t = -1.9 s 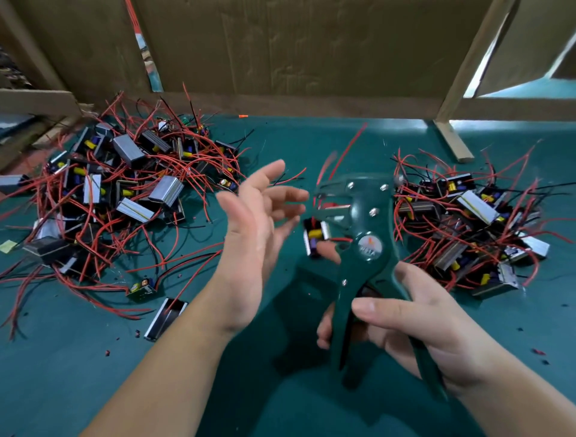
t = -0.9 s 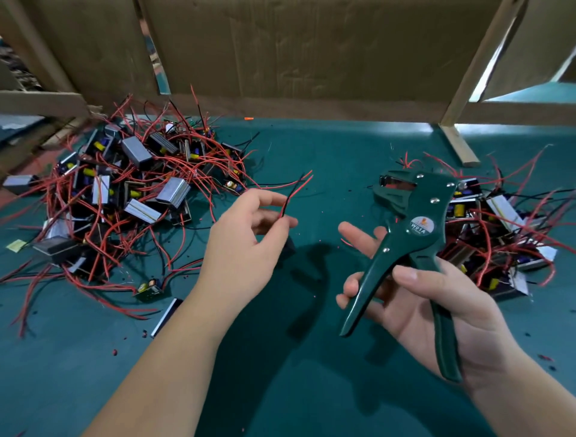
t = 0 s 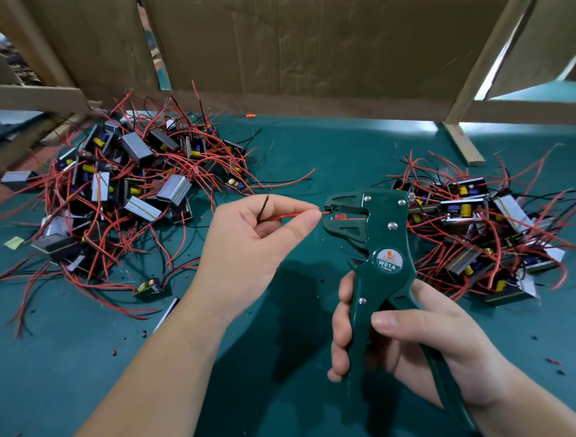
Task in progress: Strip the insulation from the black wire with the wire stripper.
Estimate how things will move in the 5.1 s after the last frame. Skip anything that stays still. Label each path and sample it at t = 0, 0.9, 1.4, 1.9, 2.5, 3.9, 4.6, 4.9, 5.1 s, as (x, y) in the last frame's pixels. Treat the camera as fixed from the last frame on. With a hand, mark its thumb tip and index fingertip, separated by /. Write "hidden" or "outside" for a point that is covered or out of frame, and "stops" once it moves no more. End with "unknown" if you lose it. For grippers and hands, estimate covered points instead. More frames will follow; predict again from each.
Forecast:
green wire stripper: (388, 261) (391, 265) (421, 238) (392, 254) (395, 265) (422, 234) (392, 246) (439, 241) (432, 238)
small metal-cased module with wires: hidden hidden hidden hidden hidden (366, 231) (358, 235) (399, 229) hidden
left hand: (320, 209)/(322, 206) (322, 224)/(323, 215) (297, 204)/(293, 219) (314, 220)/(317, 229) (316, 221)/(319, 232) (337, 267)/(333, 228) (264, 227)/(275, 203) (214, 223)/(184, 199) (211, 220)/(180, 195)
right hand: (366, 323)/(334, 293) (367, 314)/(347, 306) (420, 276)/(365, 259) (356, 291)/(442, 269) (378, 309)/(347, 306) (388, 274)/(370, 248) (397, 288)/(346, 254) (404, 260)/(392, 249) (405, 262)/(386, 245)

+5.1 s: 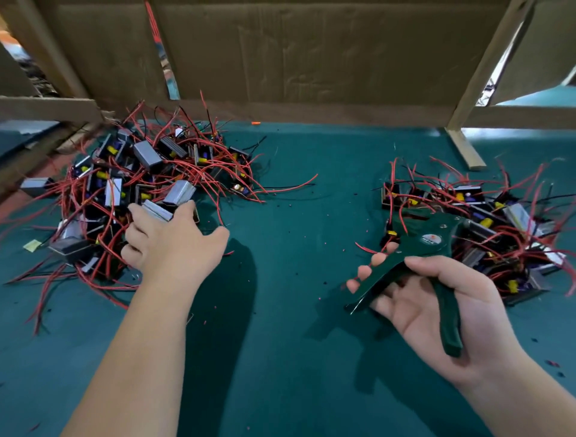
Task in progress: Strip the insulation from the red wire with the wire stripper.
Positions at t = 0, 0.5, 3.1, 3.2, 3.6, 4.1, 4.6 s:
green wire stripper: (429, 241) (390, 247) hidden (410, 239) (411, 238) (392, 259) (390, 269)
small metal-cased module with wires: (157, 211) (185, 208) (287, 274) (293, 282) (287, 274) (289, 269) (262, 241)
left hand: (217, 224)/(187, 200) (197, 209)/(179, 184) (325, 235)/(325, 248) (334, 243)/(330, 257) (309, 212)/(313, 225) (323, 236)/(327, 244) (311, 238)/(307, 248)
right hand: (403, 264)/(385, 248) (375, 308)/(330, 254) unknown

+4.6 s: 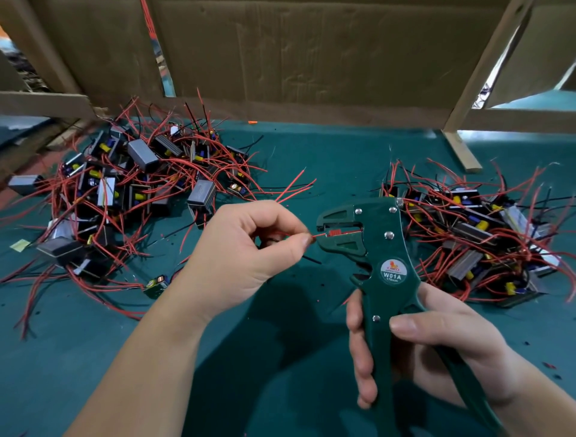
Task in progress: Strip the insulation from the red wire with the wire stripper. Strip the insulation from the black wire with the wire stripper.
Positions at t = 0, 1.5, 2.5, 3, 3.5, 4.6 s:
green wire stripper: (392, 272) (407, 245) (385, 272) (382, 274) (392, 262) (383, 257)
small metal-cased module with wires: (268, 245) (275, 271) (279, 264) (279, 262) hidden (324, 268)
left hand: (311, 240)/(307, 250) (314, 252)/(310, 250) (312, 236)/(308, 245) (308, 235)/(304, 245) (307, 255)/(304, 214) (313, 218)/(324, 233)
right hand: (382, 325)/(345, 319) (409, 276)/(355, 270) (362, 317)/(334, 320) (357, 316)/(341, 329) (374, 281)/(364, 318) (374, 314)/(310, 253)

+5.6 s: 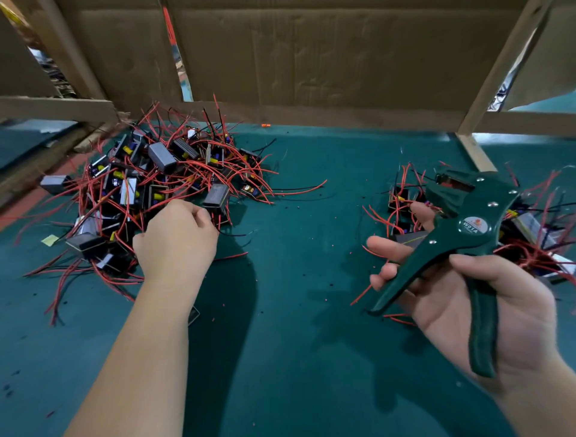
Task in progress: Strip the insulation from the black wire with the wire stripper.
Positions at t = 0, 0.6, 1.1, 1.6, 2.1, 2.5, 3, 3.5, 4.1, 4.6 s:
green wire stripper: (472, 229) (437, 235) (472, 229) (456, 230) (431, 232) (415, 239) (440, 229) (401, 243) (453, 231) (434, 250)
small metal-cased module with wires: (215, 198) (217, 198) (222, 199) (222, 168) (318, 195) (363, 244) (388, 229) (346, 248) (292, 273) (302, 252)
left hand: (193, 206)/(204, 220) (202, 205)/(204, 211) (221, 204)/(232, 226) (194, 167)/(206, 182) (315, 235)/(314, 250) (345, 271)/(341, 276) (304, 235)/(316, 221) (356, 241)/(368, 226) (302, 201)/(299, 216) (352, 257)/(346, 256)
right hand: (462, 270)/(403, 205) (408, 265)/(409, 255) (432, 243)/(439, 244) (430, 255)/(423, 244) (449, 279)/(368, 219) (418, 290)/(354, 236) (450, 238)/(376, 211) (396, 262)/(336, 245) (473, 250)/(400, 212) (394, 293)/(362, 244)

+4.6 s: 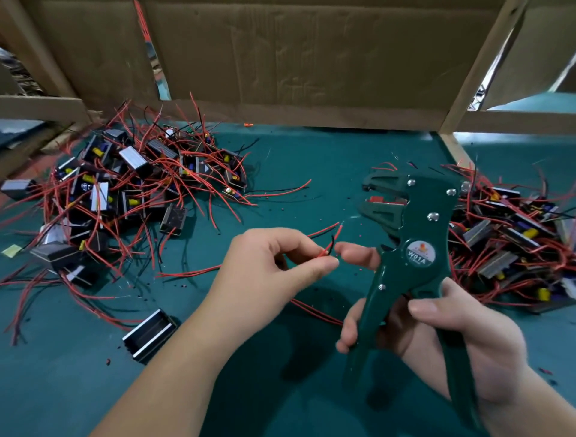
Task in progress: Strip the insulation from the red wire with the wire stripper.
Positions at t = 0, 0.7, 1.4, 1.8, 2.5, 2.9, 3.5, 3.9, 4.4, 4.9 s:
green wire stripper: (419, 254) (411, 249) (388, 259) (392, 270) (386, 277) (396, 264) (386, 262) (388, 271) (387, 277) (446, 241)
small metal-cased module with wires: (283, 262) (282, 258) (269, 259) (270, 258) (271, 257) (272, 256) (263, 249) (255, 249) (262, 250) (279, 266)
left hand: (336, 263)/(330, 262) (329, 244)/(329, 256) (302, 222)/(300, 220) (306, 229)/(310, 220) (308, 240)/(314, 234) (290, 212)/(286, 208) (309, 237)/(323, 233) (308, 243)/(311, 252) (306, 248)/(305, 256) (299, 268)/(317, 231)
right hand: (380, 299)/(346, 249) (371, 286)/(328, 260) (333, 300)/(325, 294) (401, 306)/(332, 283) (365, 323)/(344, 317) (369, 287)/(366, 318) (387, 275)/(334, 291) (371, 291)/(330, 297) (368, 313)/(344, 317) (435, 263)/(397, 250)

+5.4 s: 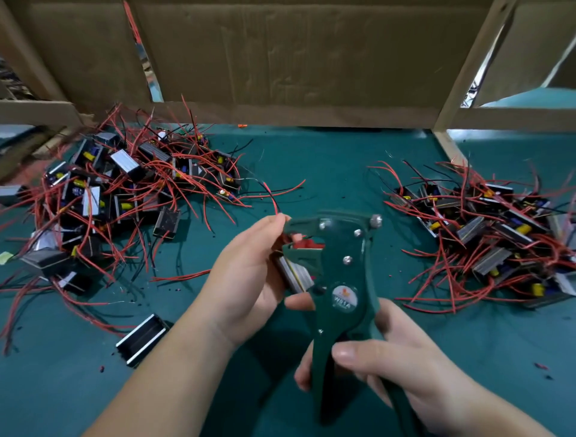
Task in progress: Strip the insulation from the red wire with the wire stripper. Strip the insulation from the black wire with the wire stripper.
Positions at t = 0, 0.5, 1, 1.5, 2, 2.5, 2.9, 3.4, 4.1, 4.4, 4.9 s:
green wire stripper: (344, 298) (372, 269) (456, 227) (437, 235) (410, 243) (415, 241) (417, 239) (388, 257) (418, 240) (412, 240) (398, 252)
small metal-cased module with wires: (294, 273) (280, 272) (412, 226) (411, 214) hidden hidden hidden hidden hidden hidden hidden
bare green circuit board with wires: hidden hidden (270, 258) (245, 247) (232, 237) stops
small metal-cased module with wires: (166, 223) (166, 223) (166, 223) (166, 223) (169, 219) (209, 182) (235, 194) (246, 219) (289, 248) (304, 276) (302, 284)
left hand: (292, 219)/(314, 228) (255, 200)/(270, 211) (260, 242)/(264, 219) (262, 245)/(257, 230) (193, 236)/(180, 228) (213, 199)/(185, 151) (247, 199)/(248, 190) (282, 219)/(267, 204) (328, 250)/(317, 272) (310, 276)/(329, 367) (325, 259)/(325, 232)
right hand: (328, 349)/(291, 299) (381, 333)/(320, 311) (411, 258)/(406, 237) (405, 278)/(381, 227) (401, 284)/(348, 241) (417, 287)/(349, 231) (426, 297)/(354, 229) (380, 328)/(313, 262) (401, 298)/(344, 233) (394, 300)/(343, 237) (375, 310)/(320, 246)

